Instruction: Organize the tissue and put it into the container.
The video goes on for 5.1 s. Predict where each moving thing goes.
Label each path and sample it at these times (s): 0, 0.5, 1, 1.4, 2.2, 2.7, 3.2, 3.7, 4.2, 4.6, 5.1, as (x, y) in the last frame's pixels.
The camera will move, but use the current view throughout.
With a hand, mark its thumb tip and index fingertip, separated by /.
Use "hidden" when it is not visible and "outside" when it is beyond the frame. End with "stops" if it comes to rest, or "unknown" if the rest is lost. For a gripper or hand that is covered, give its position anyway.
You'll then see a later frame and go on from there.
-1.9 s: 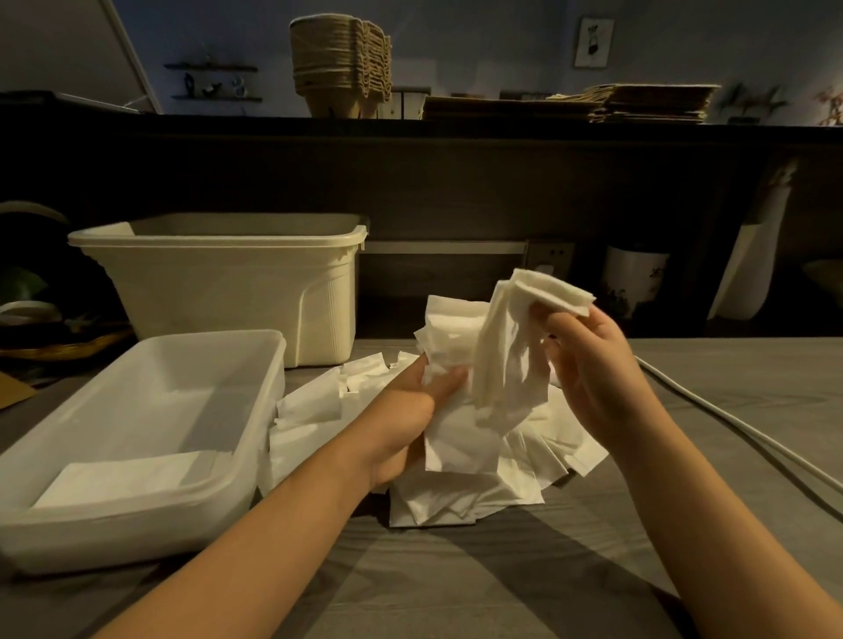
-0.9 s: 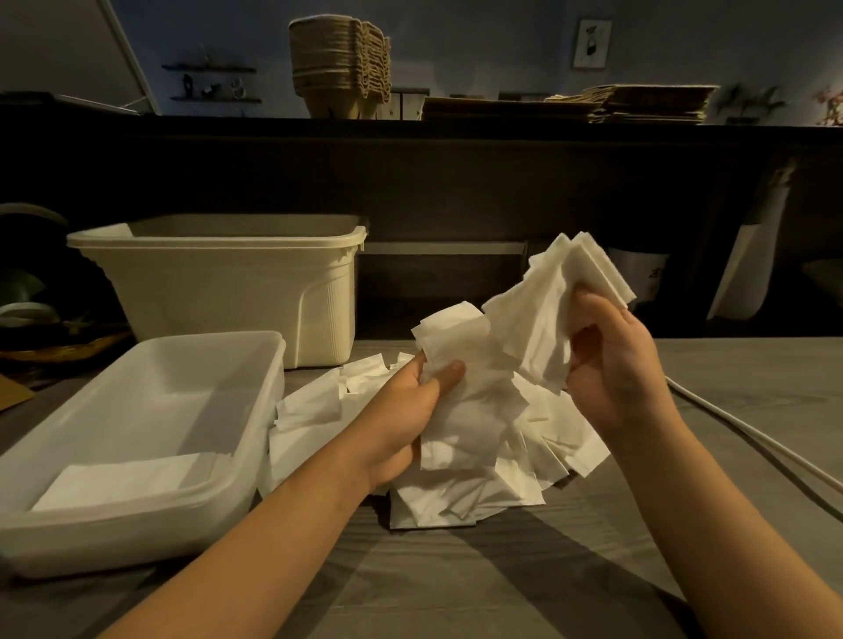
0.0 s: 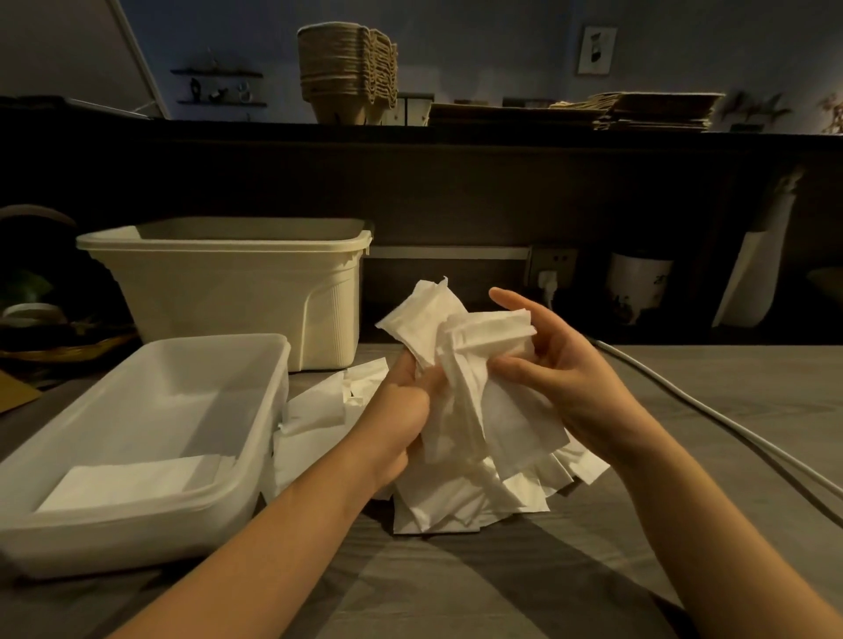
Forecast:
stack of white folded tissues: (498, 382) (500, 371) (498, 364) (542, 328) (471, 395) (479, 383) (548, 324) (552, 329) (530, 348) (469, 389) (481, 383)
left hand: (454, 348)/(456, 321) (482, 404)/(495, 361) (490, 405)/(494, 344) (494, 401)/(475, 309) (440, 343)/(467, 353) (442, 330)/(475, 345) (431, 339)/(435, 330) (418, 318)/(416, 318) (403, 316)/(408, 312) (423, 336)/(420, 310) (446, 342)/(467, 318)
right hand: (486, 364)/(493, 288) (488, 350)/(505, 278) (486, 344)/(474, 334) (547, 307)/(534, 292) (462, 361)/(461, 351) (478, 349)/(474, 335) (563, 306)/(540, 291) (566, 302)/(525, 295) (519, 325)/(489, 323) (468, 357)/(465, 339) (475, 352)/(474, 331)

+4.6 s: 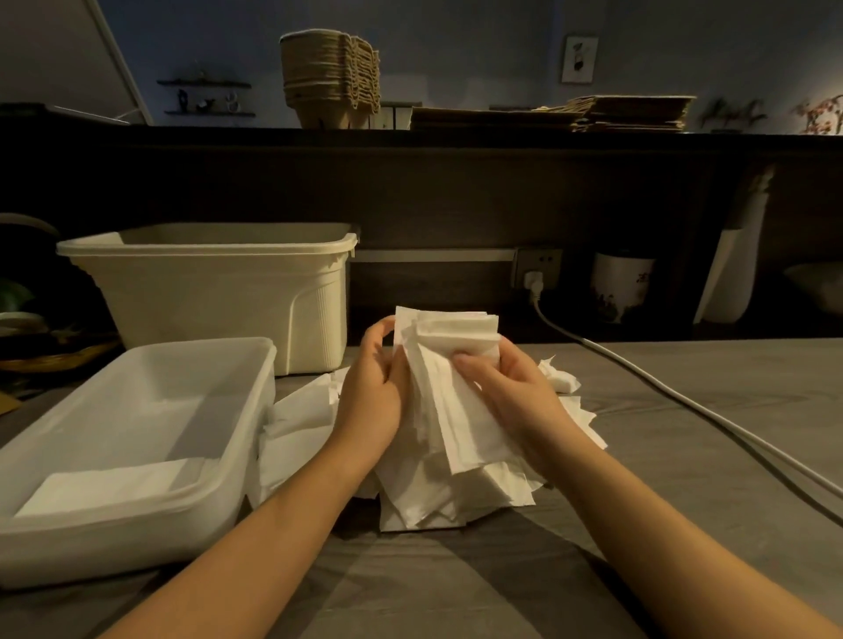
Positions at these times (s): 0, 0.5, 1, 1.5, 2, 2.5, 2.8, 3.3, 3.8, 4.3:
stack of white folded tissues: (454, 385) (466, 378) (528, 336) (550, 332) (488, 365) (463, 395) (467, 382) (456, 402) (420, 348) (430, 360)
left hand: (408, 334)/(404, 309) (430, 339)/(450, 314) (488, 390)/(470, 320) (433, 366)/(437, 352) (431, 357)/(446, 348) (424, 347)/(434, 324) (421, 337)/(455, 345) (456, 361)/(458, 346) (409, 320)/(398, 293) (423, 336)/(401, 288)
right hand: (452, 353)/(449, 335) (460, 348)/(458, 327) (535, 308)/(504, 314) unknown

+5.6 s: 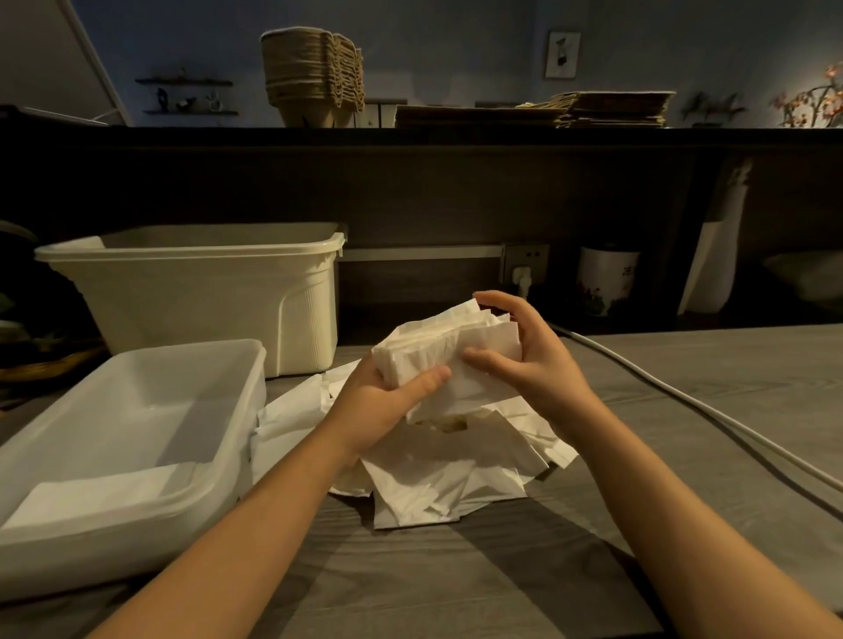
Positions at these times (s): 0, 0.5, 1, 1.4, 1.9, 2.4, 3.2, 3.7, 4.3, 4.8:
stack of white folded tissues: (448, 358) (443, 366) (457, 379) (529, 454) (536, 470) stops
left hand: (450, 370)/(444, 341) (441, 361)/(429, 342) (456, 382)/(445, 363) (505, 466)/(503, 414) (525, 506)/(520, 408) (511, 470)/(517, 409) (521, 468)/(528, 445) (506, 452)/(507, 439) (518, 461)/(521, 415) (520, 472)/(513, 406)
right hand: (458, 349)/(471, 292) (461, 372)/(447, 336) (469, 380)/(469, 362) (543, 469)/(534, 430) (551, 497)/(537, 392) (547, 495)/(528, 411) (556, 473)/(553, 457) (555, 492)/(547, 474) (558, 491)/(560, 376) (543, 471)/(547, 437)

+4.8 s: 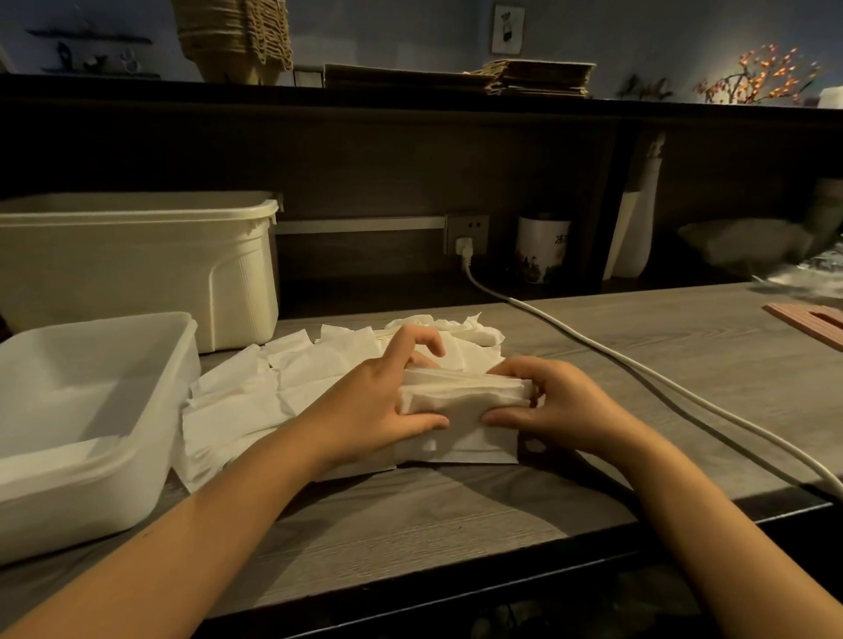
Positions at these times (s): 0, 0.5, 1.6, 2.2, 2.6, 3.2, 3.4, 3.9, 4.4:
stack of white folded tissues: (464, 415) (475, 414) (486, 417) (479, 416) (473, 415) (478, 415) (475, 413) (479, 416) (482, 419)
left hand: (453, 418)/(444, 357) (457, 438)/(475, 359) (460, 404)/(473, 339) (445, 417)/(450, 393) (447, 433)/(455, 390) (457, 410)/(452, 366) (447, 397)/(455, 375) (460, 415)/(471, 355) (471, 413)/(463, 370)
right hand: (475, 417)/(476, 384) (496, 413)/(489, 377) (489, 406)/(471, 346) (496, 401)/(493, 347) (499, 431)/(500, 416) (498, 458)/(492, 406) (497, 433)/(492, 403) (491, 427)/(480, 384) (491, 415)/(472, 371)

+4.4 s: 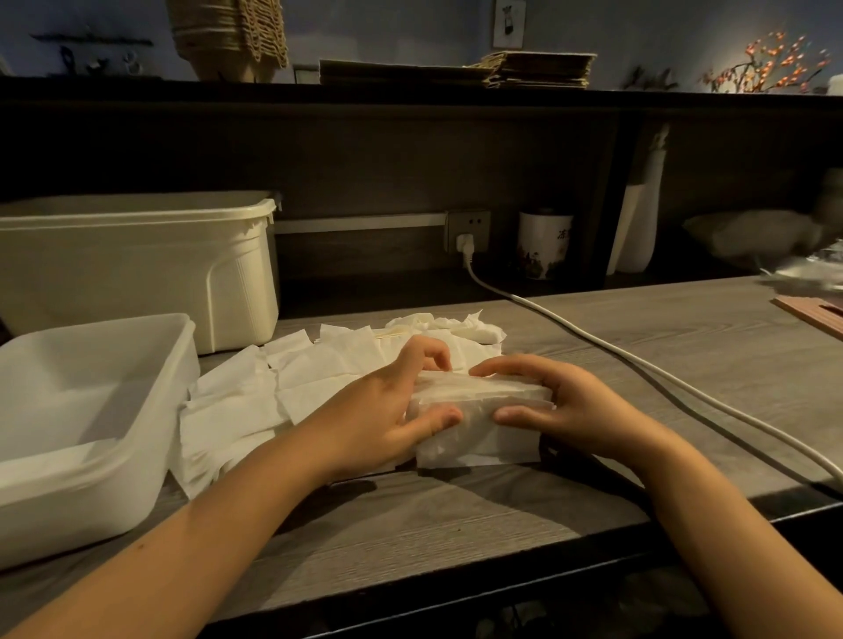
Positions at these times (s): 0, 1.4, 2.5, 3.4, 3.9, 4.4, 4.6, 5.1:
left hand: (468, 413)/(459, 370) (438, 415)/(443, 384) (464, 417)/(470, 342) (467, 423)/(455, 362) (450, 397)/(435, 379) (452, 392)/(435, 376) (449, 406)/(433, 389) (454, 414)/(451, 366)
right hand: (489, 415)/(470, 370) (498, 429)/(499, 411) (492, 407)/(497, 383) (480, 428)/(471, 389) (494, 386)/(489, 363) (477, 405)/(469, 370) (477, 429)/(470, 379) (485, 439)/(473, 363)

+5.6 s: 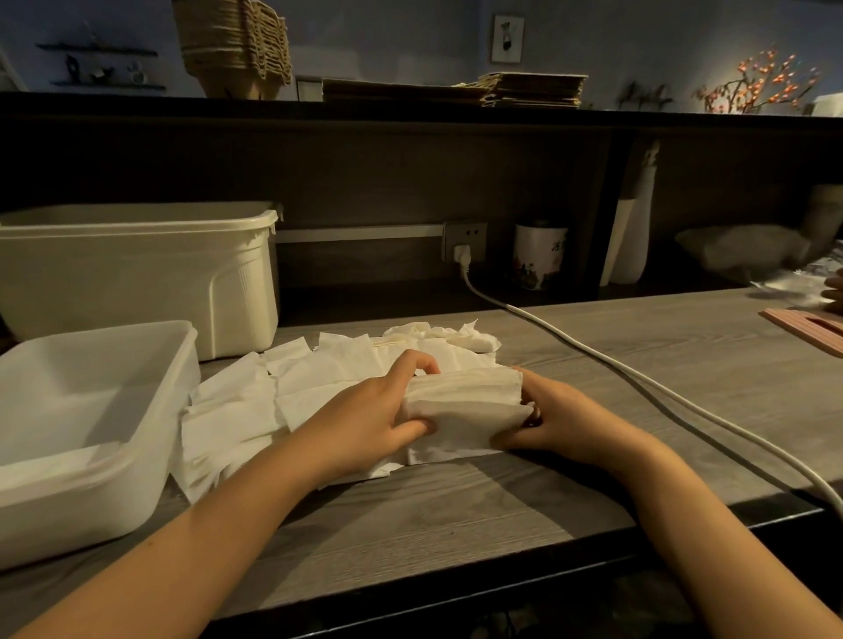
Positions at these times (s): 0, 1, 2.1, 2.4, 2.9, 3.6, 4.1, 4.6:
stack of white folded tissues: (464, 414) (464, 405) (474, 422) (477, 422) (480, 421) (471, 388) (414, 353) (182, 340)
left hand: (438, 419)/(441, 369) (430, 447)/(465, 378) (452, 416)/(449, 357) (451, 421)/(443, 374) (464, 413)/(449, 369) (457, 389)/(438, 331) (385, 356)/(389, 294) (130, 315)/(147, 285)
right hand: (487, 438)/(472, 371) (486, 423)/(474, 363) (483, 426)/(472, 390) (482, 430)/(472, 379) (481, 432)/(471, 377) (488, 391)/(486, 368) (432, 361)/(433, 336) (224, 323)/(225, 329)

